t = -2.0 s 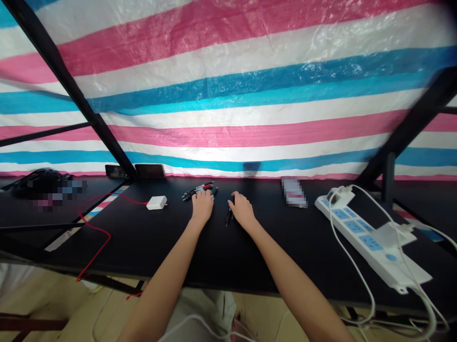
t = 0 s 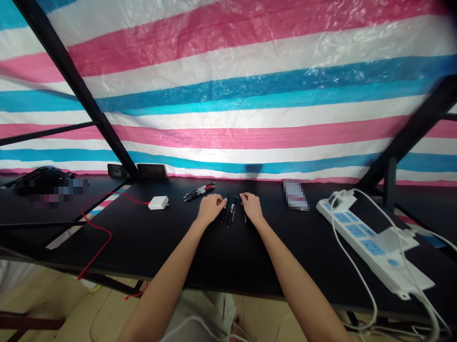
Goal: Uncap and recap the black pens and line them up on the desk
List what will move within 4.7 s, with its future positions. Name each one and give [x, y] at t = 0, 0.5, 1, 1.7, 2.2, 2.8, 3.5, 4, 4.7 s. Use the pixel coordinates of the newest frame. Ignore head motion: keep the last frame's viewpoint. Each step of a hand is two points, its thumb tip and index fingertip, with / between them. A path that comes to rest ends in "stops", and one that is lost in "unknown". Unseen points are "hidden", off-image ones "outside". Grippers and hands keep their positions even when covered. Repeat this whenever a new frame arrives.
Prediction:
black pen: hidden [196, 194] [196, 193] [212, 189] [223, 196] [221, 196] [224, 207] [226, 210] [226, 210]
thin pen refill: hidden hidden hidden hidden hidden [256, 197] [244, 207] [240, 211] [240, 214]
left hand: [226, 200]/[221, 206] [227, 201]/[229, 205] [207, 197]/[202, 191] [214, 192]/[212, 192] [226, 198]/[225, 196] [223, 197]/[221, 198] [227, 202]/[222, 206] [225, 202]/[224, 204] [207, 197]/[204, 191]
right hand: [242, 194]/[240, 197] [239, 200]/[237, 197] [239, 200]/[238, 194] [238, 194]/[236, 192] [240, 189]/[234, 189] [269, 186]/[263, 186] [244, 198]/[245, 193] [241, 200]/[240, 196] [241, 200]/[239, 197]

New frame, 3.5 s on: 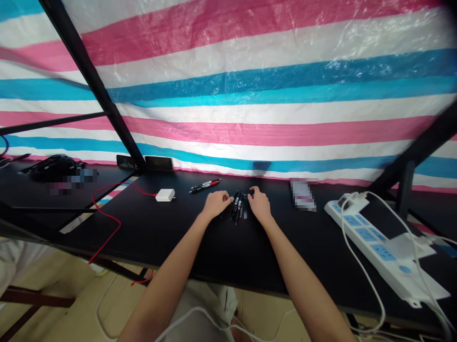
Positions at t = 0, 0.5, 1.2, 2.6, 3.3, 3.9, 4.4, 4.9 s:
red pen: [209, 184] [209, 184] [209, 184] [235, 191] [236, 191] [234, 192] [225, 191] [230, 197]
thin pen refill: hidden hidden hidden hidden hidden [252, 187] [251, 205] [251, 207]
left hand: [233, 198]/[228, 202] [231, 198]/[230, 200] [212, 192]/[210, 186] [232, 193]/[233, 191] [233, 195]/[234, 193] [231, 195]/[230, 193] [226, 193]/[222, 195] [229, 196]/[225, 199]
right hand: [250, 195]/[251, 190] [247, 196]/[246, 193] [247, 197]/[245, 194] [247, 185]/[242, 193] [249, 186]/[243, 184] [272, 182]/[265, 181] [255, 185]/[250, 189] [251, 192]/[251, 190]

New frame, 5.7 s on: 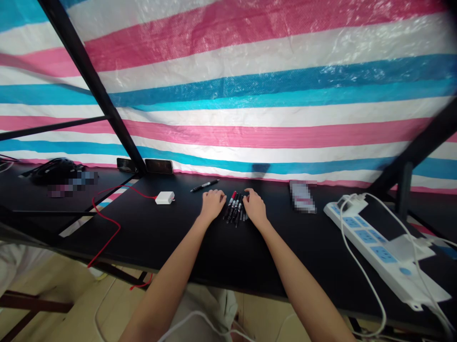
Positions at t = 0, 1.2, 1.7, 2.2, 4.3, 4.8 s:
black pen: [204, 185] [210, 190] [211, 192] [212, 192] [223, 195] [225, 202]
thin pen refill: hidden hidden hidden hidden [252, 198] [254, 210]
left hand: [225, 197]/[224, 198] [208, 194]/[209, 192] [207, 193]/[208, 193] [208, 194]/[210, 194] [224, 195]/[221, 197] [227, 197]/[221, 202]
right hand: [247, 197]/[246, 191] [250, 199]/[244, 191] [246, 198]/[243, 191] [246, 198]/[243, 192] [264, 183]/[256, 190] [260, 196]/[264, 196]

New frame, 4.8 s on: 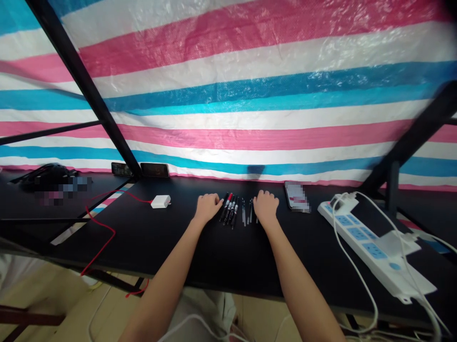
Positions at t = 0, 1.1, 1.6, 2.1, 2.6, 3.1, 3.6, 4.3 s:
right hand: [256, 197]/[260, 197] [248, 201]/[246, 197] stops

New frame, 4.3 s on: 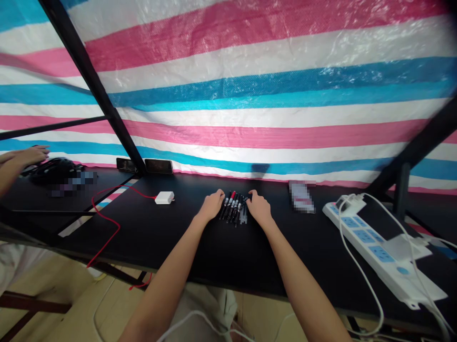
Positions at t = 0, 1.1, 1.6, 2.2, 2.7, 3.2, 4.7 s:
black pen: [226, 206] [225, 205] [225, 203] [225, 202] [225, 201] [223, 198] [228, 197]
thin pen refill: [246, 211] [246, 211] [247, 211] [246, 210] [245, 211] [246, 208] [251, 194]
right hand: [251, 200]/[251, 195] [248, 205]/[250, 206] [249, 204]/[251, 204] [251, 204]/[252, 203] [249, 204]/[251, 205] [248, 203]/[251, 206] [256, 184]/[242, 193]

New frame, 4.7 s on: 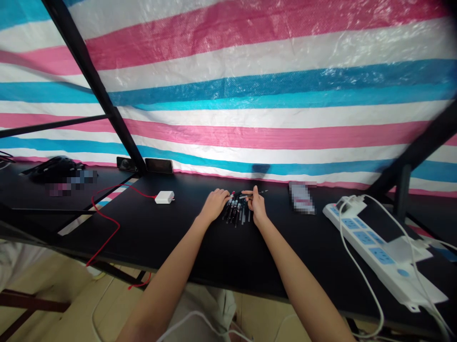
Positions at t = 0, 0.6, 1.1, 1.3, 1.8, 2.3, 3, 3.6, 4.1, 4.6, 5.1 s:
red pen: [228, 206] [228, 206] [228, 206] [228, 206] [228, 206] [228, 206] [228, 206] [228, 201] [224, 199] [232, 193] [234, 196]
black pen: [228, 198] [229, 197] [229, 197] [229, 197] [225, 190] [220, 187] [211, 195] [206, 197] stops
thin pen refill: [251, 195] [254, 193] [254, 193] [253, 193] [242, 175] hidden hidden hidden hidden hidden hidden
left hand: [231, 198]/[230, 198] [231, 197]/[229, 198] [231, 197]/[230, 199] [231, 197]/[230, 199] [225, 190]/[227, 192] [220, 187]/[221, 189] [212, 193]/[210, 194] [229, 201]/[226, 200] [226, 200]/[221, 204] [231, 196]/[230, 198] [232, 197]/[231, 199]
right hand: [256, 185]/[242, 194] [247, 190]/[247, 191] [249, 189]/[248, 191] [248, 189]/[248, 192] [251, 190]/[253, 193] [251, 202]/[254, 203] [253, 201]/[254, 203] [245, 195]/[247, 203] [248, 188]/[242, 195] [249, 189]/[249, 190] [252, 187]/[251, 190]

